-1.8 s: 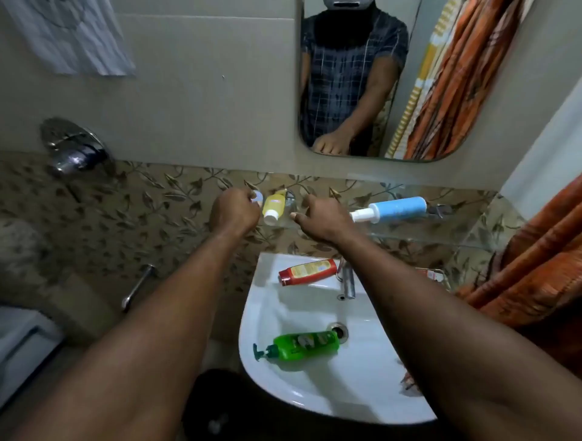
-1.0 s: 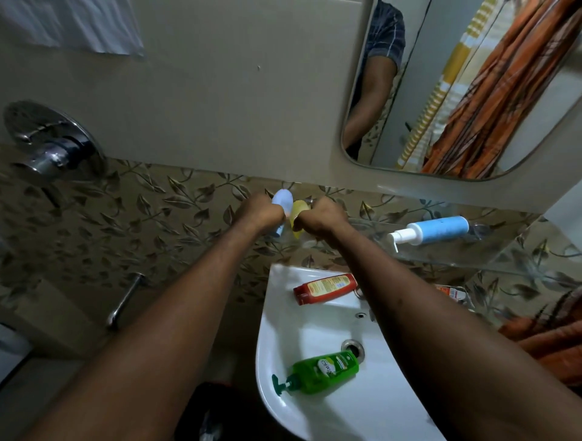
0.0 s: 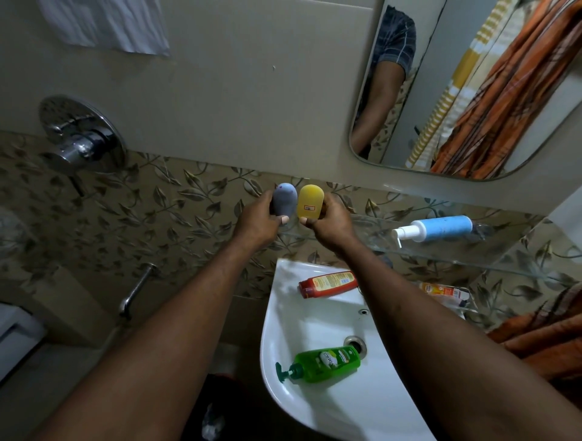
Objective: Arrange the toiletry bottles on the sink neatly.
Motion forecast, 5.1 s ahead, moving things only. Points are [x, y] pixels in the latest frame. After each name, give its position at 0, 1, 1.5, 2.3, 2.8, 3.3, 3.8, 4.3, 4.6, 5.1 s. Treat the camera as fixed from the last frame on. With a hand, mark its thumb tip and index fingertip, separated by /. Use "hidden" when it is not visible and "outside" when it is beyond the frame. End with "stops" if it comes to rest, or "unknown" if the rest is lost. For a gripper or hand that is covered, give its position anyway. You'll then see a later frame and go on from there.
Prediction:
blue bottle with white pump: [437, 228] [437, 228] [437, 228] [445, 221] [470, 219] [478, 216] stops
green pump bottle: [325, 364] [325, 364] [325, 364] [325, 364] [325, 364] [325, 364] [325, 364] [325, 364] [317, 371] [335, 358]
left hand: [285, 216]/[278, 193] [310, 234]/[309, 233] [369, 245]/[372, 241] [427, 218]/[420, 213] [484, 207]/[469, 198] [473, 232]/[460, 217] [420, 244]/[416, 248] [329, 288]/[325, 292] [321, 360]/[313, 343] [325, 354]/[324, 341]
right hand: [300, 220]/[312, 201] [326, 230]/[339, 217] [389, 252]/[391, 246] [446, 245]/[460, 231] [443, 231]/[463, 220] [461, 240]/[476, 225] [413, 270]/[411, 268] [334, 307]/[338, 310] [325, 343]/[331, 342] [333, 370]/[333, 347]

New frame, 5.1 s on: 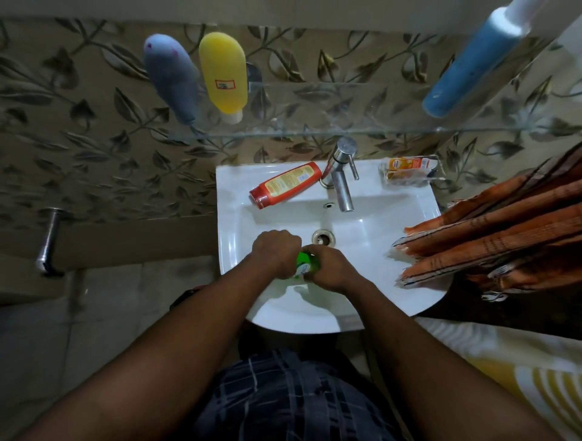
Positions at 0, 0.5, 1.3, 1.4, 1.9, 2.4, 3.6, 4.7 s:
green pump bottle: [305, 264] [353, 231] [550, 87] outside [569, 41] [562, 30] [559, 39] [559, 39]
left hand: [294, 264]/[290, 250] [402, 163]/[412, 163] [558, 104]/[519, 89] outside/[576, 60] [500, 69]/[487, 79] [463, 76]/[447, 83] [465, 101]/[449, 59] [277, 196]/[264, 177]
right hand: [304, 277]/[301, 253] [350, 231]/[354, 226] [464, 148]/[565, 98] [523, 111]/outside [487, 81]/outside [484, 83]/[578, 56] [465, 134]/[536, 101] [292, 206]/[298, 191]

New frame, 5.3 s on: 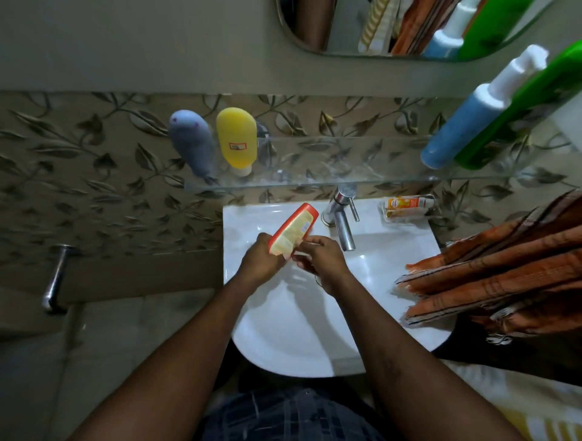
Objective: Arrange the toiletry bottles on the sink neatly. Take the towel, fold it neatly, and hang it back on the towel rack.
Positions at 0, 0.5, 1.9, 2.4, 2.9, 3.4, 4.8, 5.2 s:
red shampoo bottle: [292, 233] [332, 201] [300, 107] stops
orange plaid towel: [514, 273] [514, 273] [514, 273] [514, 273] [514, 273] [514, 273] outside outside
left hand: [293, 252]/[276, 243] [319, 227]/[312, 208] [288, 184]/[282, 147] [293, 186]/[285, 154] [327, 195]/[332, 171] [362, 226]/[371, 208] outside outside
right hand: [298, 246]/[298, 243] [319, 221]/[326, 198] [298, 149]/[308, 120] [332, 164]/[346, 146] [359, 200]/[364, 193] [382, 233]/[389, 228] outside outside

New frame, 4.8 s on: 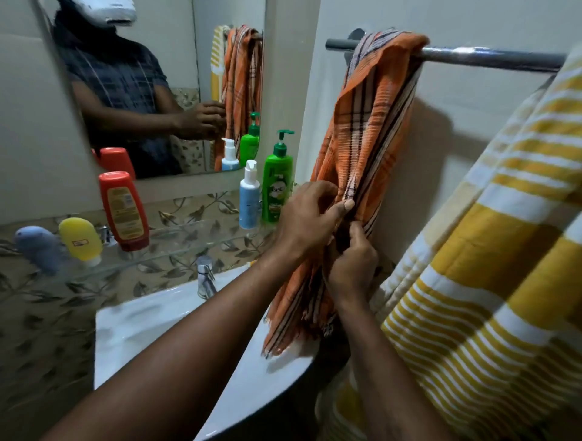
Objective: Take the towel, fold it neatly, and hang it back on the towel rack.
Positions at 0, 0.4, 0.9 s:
orange plaid towel: [355, 173] [356, 192] [332, 247]
left hand: [349, 198]/[337, 194] [303, 211]/[297, 213] [167, 327]/[167, 332]
right hand: [332, 231]/[337, 225] [356, 198]/[363, 197] [269, 298]/[276, 272]

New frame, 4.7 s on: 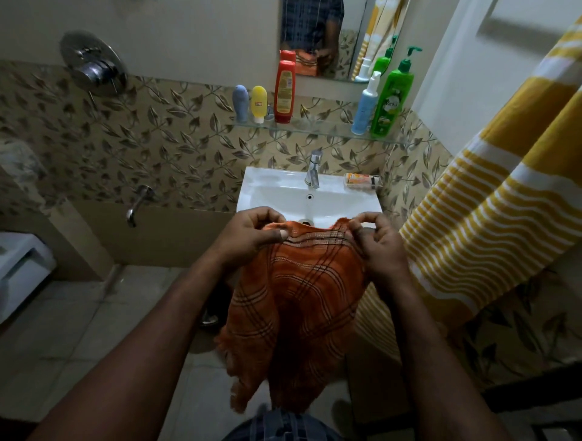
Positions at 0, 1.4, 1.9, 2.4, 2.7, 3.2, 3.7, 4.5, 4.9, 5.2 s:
orange plaid towel: [293, 305] [299, 298] [304, 289] [322, 311] [316, 310] [301, 302] [314, 298] [301, 290] [296, 299] [312, 306]
left hand: [287, 237]/[284, 230] [269, 234]/[267, 235] [256, 215]/[260, 211] [330, 231]/[329, 248] [319, 240]/[324, 243] [280, 198]/[282, 208] [321, 229]/[317, 233] [298, 208]/[298, 213] [302, 220]/[296, 221] [319, 235]/[313, 236]
right hand: [346, 219]/[351, 223] [341, 225]/[353, 235] [344, 238]/[353, 243] [327, 244]/[333, 242] [322, 243]/[340, 233] [333, 252]/[332, 252] [322, 226]/[335, 226] [324, 233]/[327, 241] [321, 234]/[323, 243] [322, 226]/[323, 233]

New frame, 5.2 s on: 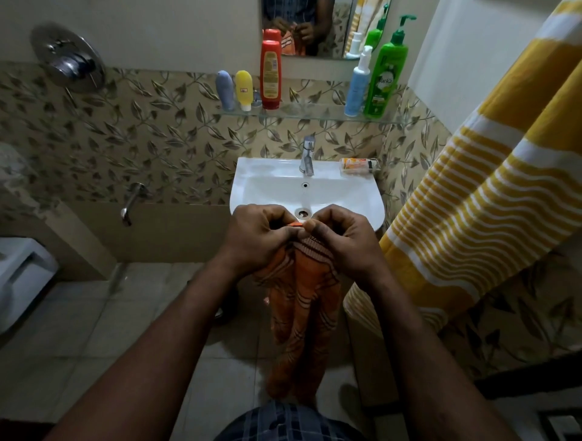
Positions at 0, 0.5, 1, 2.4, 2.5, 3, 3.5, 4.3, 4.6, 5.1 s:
orange plaid towel: [301, 305] [299, 292] [294, 288] [272, 292] [275, 287] [270, 272] [284, 295] [272, 273] [285, 263] [292, 270]
left hand: [306, 229]/[299, 230] [287, 203]/[285, 213] [273, 194]/[270, 209] [307, 238]/[311, 193] [305, 219]/[299, 216] [256, 169]/[248, 170] [304, 207]/[300, 211] [258, 177]/[257, 178] [267, 184]/[266, 190] [261, 195]/[256, 199]
right hand: [308, 219]/[310, 226] [322, 216]/[317, 229] [307, 251]/[315, 261] [303, 214]/[301, 210] [310, 210]/[309, 206] [342, 234]/[329, 230] [320, 228]/[318, 223] [357, 235]/[349, 228] [371, 198]/[359, 196] [376, 200]/[378, 196]

